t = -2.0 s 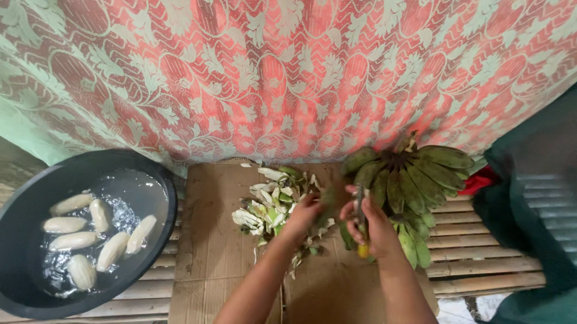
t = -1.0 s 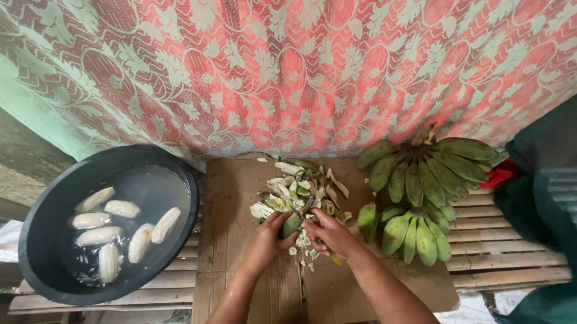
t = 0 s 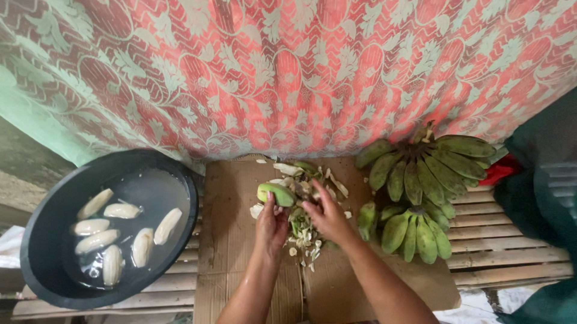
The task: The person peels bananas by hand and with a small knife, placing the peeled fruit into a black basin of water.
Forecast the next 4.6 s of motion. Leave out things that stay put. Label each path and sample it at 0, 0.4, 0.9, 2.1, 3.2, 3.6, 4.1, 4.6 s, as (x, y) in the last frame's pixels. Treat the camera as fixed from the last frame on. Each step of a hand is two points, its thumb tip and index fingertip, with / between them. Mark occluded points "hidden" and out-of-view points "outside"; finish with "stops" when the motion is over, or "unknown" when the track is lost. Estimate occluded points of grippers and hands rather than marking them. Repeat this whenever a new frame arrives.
small knife with yellow handle: (316, 209) (305, 214) (323, 226) (308, 218) (314, 231) (317, 233) stops
short cooking banana: (276, 194) (289, 198) (295, 206) (287, 204) (286, 205) (292, 205) stops
left hand: (269, 195)/(278, 189) (278, 199)/(297, 195) (297, 208)/(301, 203) (282, 198)/(295, 197) (279, 205)/(275, 192) (289, 205)/(284, 191) (285, 209)/(279, 193) (295, 215)/(280, 196)
right hand: (306, 207)/(316, 183) (298, 218)/(308, 190) (319, 201)/(318, 203) (302, 225)/(301, 206) (308, 222)/(304, 204) (307, 225)/(305, 204) (309, 224)/(304, 205) (309, 220)/(302, 206)

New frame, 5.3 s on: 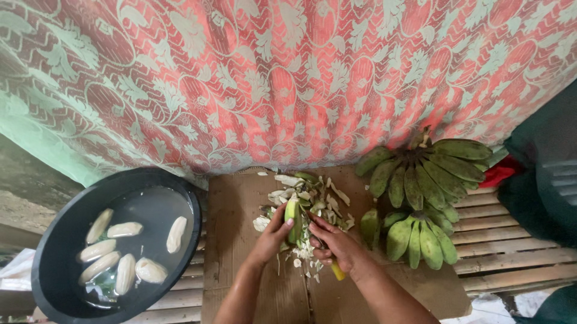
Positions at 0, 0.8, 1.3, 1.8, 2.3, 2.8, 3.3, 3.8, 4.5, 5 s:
small knife with yellow handle: (320, 241) (338, 222) (311, 238) (310, 238) (326, 240) (310, 235) (321, 236) (323, 243) (325, 243) (327, 242)
short cooking banana: (293, 221) (278, 220) (283, 215) (283, 220) (283, 224) (283, 208) (288, 211) (289, 214) (291, 221) (298, 223)
left hand: (293, 219)/(290, 202) (282, 232)/(277, 206) (284, 223)/(278, 208) (292, 227)/(278, 210) (281, 227)/(280, 211) (277, 211)/(282, 200) (283, 216)/(283, 203) (287, 215)/(286, 201) (292, 219)/(291, 209) (300, 228)/(293, 213)
right hand: (313, 228)/(304, 216) (331, 207)/(321, 203) (300, 239)/(298, 211) (300, 232)/(297, 213) (317, 231)/(307, 219) (299, 238)/(302, 208) (313, 231)/(308, 215) (313, 237)/(308, 216) (317, 233)/(308, 220) (319, 228)/(310, 217)

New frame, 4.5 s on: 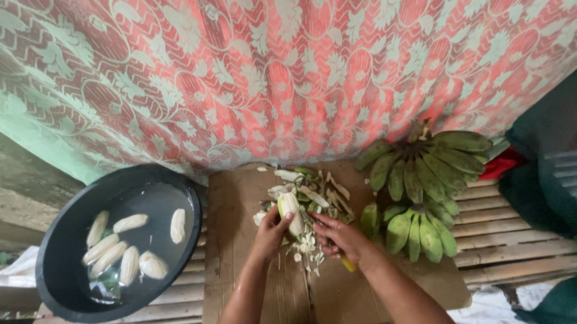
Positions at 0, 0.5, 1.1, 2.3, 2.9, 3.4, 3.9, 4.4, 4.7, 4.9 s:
small knife with yellow handle: (325, 236) (327, 235) (336, 225) (327, 236) (331, 229) (329, 229) (342, 218) (317, 232) (321, 235) (319, 237)
short cooking banana: (290, 214) (297, 217) (279, 205) (295, 209) (295, 214) (305, 227) (294, 225) (302, 219) stops
left hand: (292, 213)/(290, 203) (300, 221)/(292, 206) (284, 208)/(283, 198) (291, 211)/(293, 200) (289, 212)/(297, 207) (305, 228)/(302, 209) (289, 226)/(291, 207) (302, 224)/(297, 206) stops
right hand: (317, 226)/(308, 213) (318, 221)/(310, 210) (321, 217)/(319, 197) (320, 228)/(313, 209) (324, 222)/(319, 208) (316, 227)/(315, 202) (335, 202)/(329, 189) (307, 232)/(308, 204) (311, 227)/(308, 207) (308, 225)/(304, 206)

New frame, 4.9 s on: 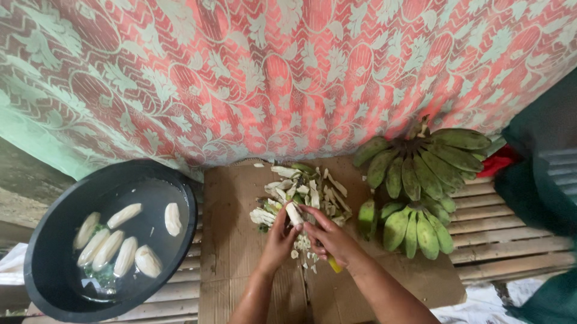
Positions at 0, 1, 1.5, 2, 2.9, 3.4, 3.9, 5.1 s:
small knife with yellow handle: (316, 235) (313, 230) (315, 234) (332, 224) (314, 227) (315, 228) (325, 224) (309, 221)
short cooking banana: (295, 217) (288, 210) (289, 212) (277, 219) (285, 207) (286, 207) (289, 213) (282, 204)
left hand: (301, 225)/(292, 201) (288, 212)/(283, 196) (294, 217)/(284, 199) (280, 227)/(283, 206) (287, 211)/(276, 193) (295, 210)/(283, 193) (290, 214)/(286, 197) (285, 210)/(277, 194)
right hand: (306, 223)/(301, 204) (302, 226)/(299, 202) (305, 221)/(301, 204) (322, 211)/(314, 201) (306, 223)/(303, 205) (306, 222)/(303, 203) (313, 216)/(318, 191) (301, 227)/(301, 199)

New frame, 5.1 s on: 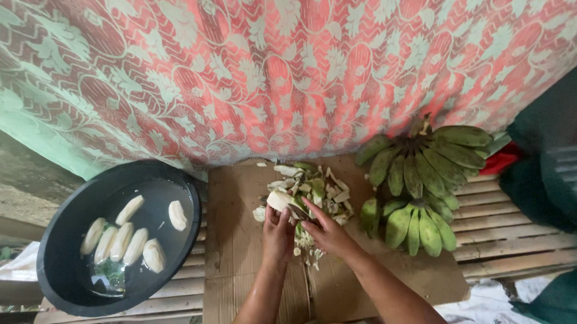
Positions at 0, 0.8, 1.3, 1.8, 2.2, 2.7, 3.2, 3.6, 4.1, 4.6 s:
small knife with yellow handle: (310, 221) (343, 217) (315, 231) (318, 231) (319, 230) (344, 225) (316, 225) (326, 230) (331, 230) (317, 231)
short cooking banana: (284, 204) (280, 213) (294, 212) (299, 218) (299, 217) (294, 223) (297, 220) (298, 221) (298, 223) (292, 213)
left hand: (287, 211)/(279, 195) (278, 217)/(276, 202) (292, 215)/(291, 200) (296, 219)/(296, 204) (299, 220)/(297, 205) (294, 222)/(288, 207) (304, 226)/(299, 210) (299, 226)/(295, 209) (300, 230)/(296, 211) (294, 216)/(291, 203)
right hand: (303, 227)/(303, 199) (335, 202)/(338, 189) (307, 236)/(308, 206) (310, 236)/(309, 205) (310, 234)/(308, 206) (334, 206)/(333, 194) (306, 226)/(304, 202) (316, 222)/(312, 203) (320, 217)/(311, 206) (306, 224)/(304, 204)

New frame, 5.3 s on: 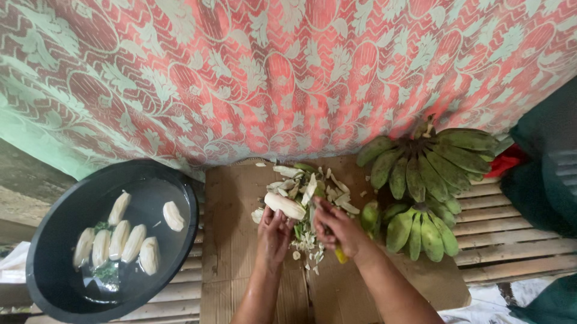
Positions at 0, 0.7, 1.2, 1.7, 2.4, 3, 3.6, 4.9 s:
small knife with yellow handle: (326, 228) (331, 224) (317, 225) (315, 225) (312, 244) (319, 226) (318, 230) (322, 226)
short cooking banana: (285, 206) (282, 206) (290, 208) (299, 211) (299, 217) (307, 230) (307, 233) (301, 234)
left hand: (279, 210)/(278, 195) (275, 208)/(276, 191) (282, 210)/(283, 199) (287, 214)/(295, 208) (287, 210)/(302, 199) (299, 220)/(311, 212) (297, 225)/(308, 212) (293, 223)/(304, 215)
right hand: (321, 209)/(311, 199) (320, 213)/(318, 206) (308, 226)/(309, 205) (311, 225)/(314, 203) (307, 253)/(308, 215) (313, 235)/(317, 197) (312, 239)/(312, 206) (315, 236)/(311, 210)

